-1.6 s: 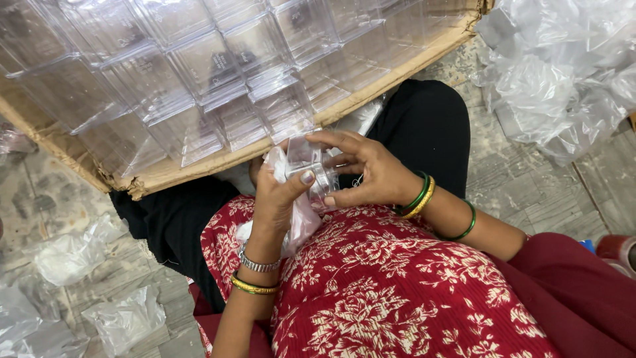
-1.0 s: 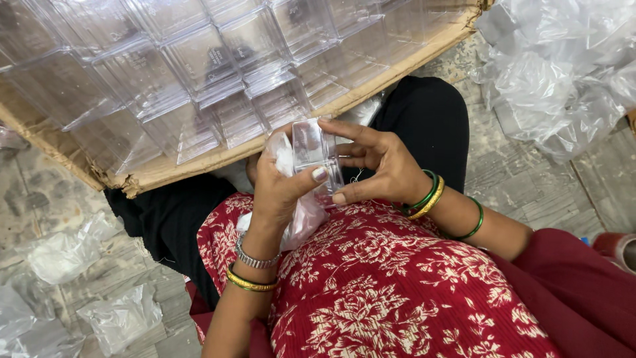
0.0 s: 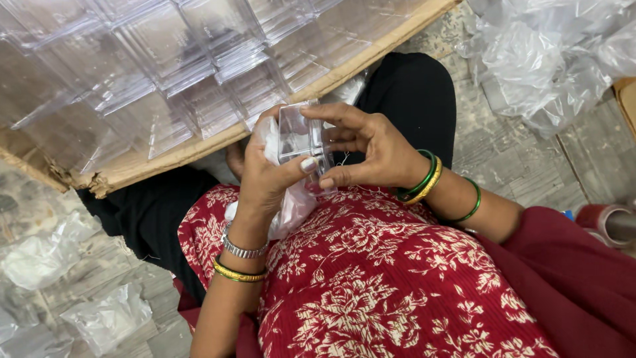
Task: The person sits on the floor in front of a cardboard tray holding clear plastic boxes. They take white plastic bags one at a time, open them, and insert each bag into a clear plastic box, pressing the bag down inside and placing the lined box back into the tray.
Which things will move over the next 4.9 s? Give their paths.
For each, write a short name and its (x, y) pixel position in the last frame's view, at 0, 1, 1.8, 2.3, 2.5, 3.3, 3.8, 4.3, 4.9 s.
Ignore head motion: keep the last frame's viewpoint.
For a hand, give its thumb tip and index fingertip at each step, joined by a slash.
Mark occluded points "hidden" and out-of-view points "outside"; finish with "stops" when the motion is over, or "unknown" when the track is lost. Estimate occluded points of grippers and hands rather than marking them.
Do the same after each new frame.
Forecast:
bunch of white plastic bags: (285, 197) (268, 166) (302, 177) (300, 170) (307, 172) (306, 116) (320, 141) (327, 176) (327, 169)
clear plastic box: (303, 141) (312, 70) (314, 59) (314, 59) (314, 59) (319, 70) (325, 108) (327, 105) (364, 165)
thin white plastic bag: hidden hidden hidden (319, 151) (330, 151) (321, 77) (329, 98) (316, 114) (363, 164)
left hand: (312, 160)/(293, 107) (230, 110)/(229, 115) (294, 136)/(283, 131) (277, 123)/(278, 122) (299, 129)/(305, 135) (289, 64)/(278, 56) (294, 76)/(289, 65) (302, 97)/(308, 83) (332, 111)/(336, 118)
right hand: (325, 185)/(305, 111) (300, 90)/(330, 14) (307, 138)/(296, 119) (335, 122)/(328, 119) (330, 102)/(330, 114) (336, 50)/(318, 25) (366, 60)/(357, 44) (379, 63)/(351, 47) (379, 109)/(364, 115)

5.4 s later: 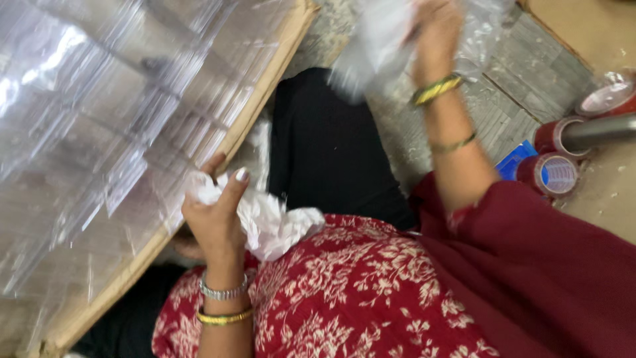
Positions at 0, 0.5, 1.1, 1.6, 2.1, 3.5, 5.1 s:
bunch of white plastic bags: (260, 217) (249, 217) (245, 253) (219, 269) (199, 217) (261, 225) outside
thin white plastic bag: hidden hidden hidden (213, 241) (195, 180) outside hidden
clear plastic box: (163, 190) (163, 190) (163, 190) (163, 190) (175, 183) (430, 9) hidden
left hand: (244, 174)/(224, 155) (208, 185)/(188, 161) (220, 234)/(210, 238) (157, 255)/(174, 242) (134, 189)/(138, 193) (251, 201)/(237, 183) outside

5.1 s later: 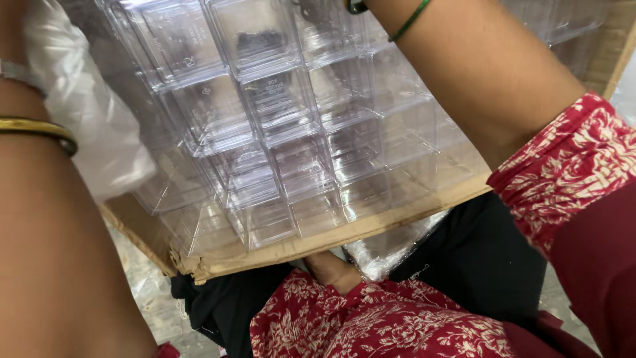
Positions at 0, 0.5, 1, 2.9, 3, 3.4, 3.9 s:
bunch of white plastic bags: (84, 109) (177, 186) (267, 259) (260, 299) (287, 306) (361, 334) (361, 340)
clear plastic box: hidden hidden hidden (330, 229) (330, 229) (328, 250) (343, 272)

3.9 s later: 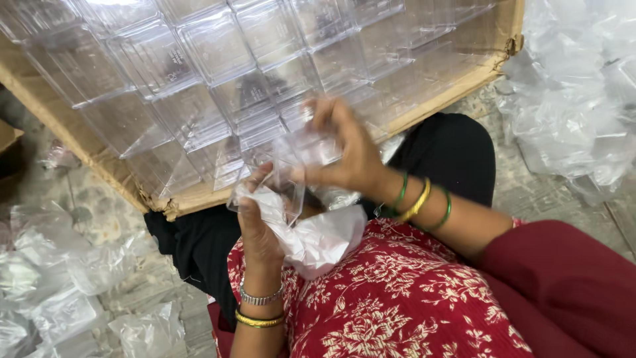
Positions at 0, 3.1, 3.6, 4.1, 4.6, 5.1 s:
bunch of white plastic bags: (303, 234) (223, 11) (215, 61) (204, 127) (213, 170) (293, 193)
left hand: (241, 203)/(265, 166) outside unknown

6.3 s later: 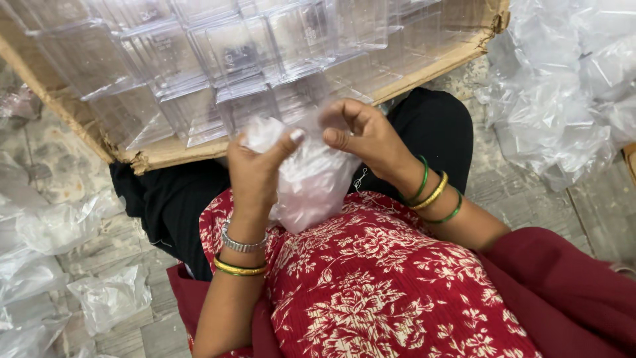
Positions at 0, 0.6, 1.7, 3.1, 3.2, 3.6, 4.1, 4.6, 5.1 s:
bunch of white plastic bags: (303, 179) (317, 153) (310, 115) (344, 163) (348, 168) (338, 166) (347, 151) (354, 101) (363, 119)
thin white plastic bag: (318, 159) (332, 143) (336, 53) (519, 144) stops
thin white plastic bag: hidden hidden hidden hidden hidden (363, 139) (366, 121) (386, 43) (406, 60)
left hand: (299, 137)/(292, 127) (287, 100)/(292, 111) (287, 23)/(298, 27) (356, 137)/(347, 109) (358, 141)/(348, 108) (337, 129)/(330, 117) (330, 89)/(332, 96) (339, 8)/(318, 3) (359, 27)/(355, 46)
right hand: (330, 132)/(328, 121) (339, 89)/(341, 100) (373, 13)/(335, 5) (408, 120)/(412, 110) (365, 129)/(368, 121) (371, 113)/(375, 106) (402, 77)/(387, 88) outside (425, 10)/outside

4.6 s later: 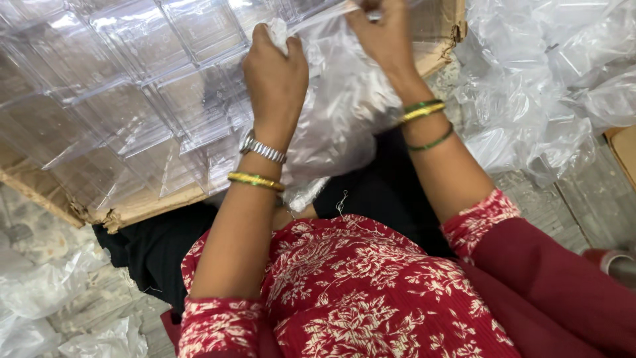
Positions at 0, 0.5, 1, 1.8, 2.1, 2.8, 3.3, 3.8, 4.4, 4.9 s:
bunch of white plastic bags: (323, 129) (331, 150) (323, 200) (313, 196) (331, 210) (272, 220) (274, 211) (248, 173) (283, 195) (276, 209)
thin white plastic bag: (343, 75) (361, 96) (397, 212) (491, 145) stops
thin white plastic bag: hidden hidden hidden hidden hidden (285, 186) (283, 151) (198, 55) (255, 128) (330, 244)
left hand: (293, 43)/(272, 39) (313, 63)/(313, 80) (334, 138)/(330, 139) (296, 154)/(287, 126) (311, 168)/(294, 129) (263, 172)/(259, 168) (253, 156)/(254, 155) (213, 103)/(203, 90) (260, 154)/(259, 136) (288, 166)/(291, 167)
right hand: (347, 12)/(347, 6) (377, 38)/(367, 17) (366, 197)/(358, 188) (495, 115)/(517, 102) (330, 158)/(333, 154) (304, 160)/(297, 148) (321, 91)/(320, 95) (265, 61)/(251, 39) (320, 105)/(299, 84) (334, 187)/(320, 196)

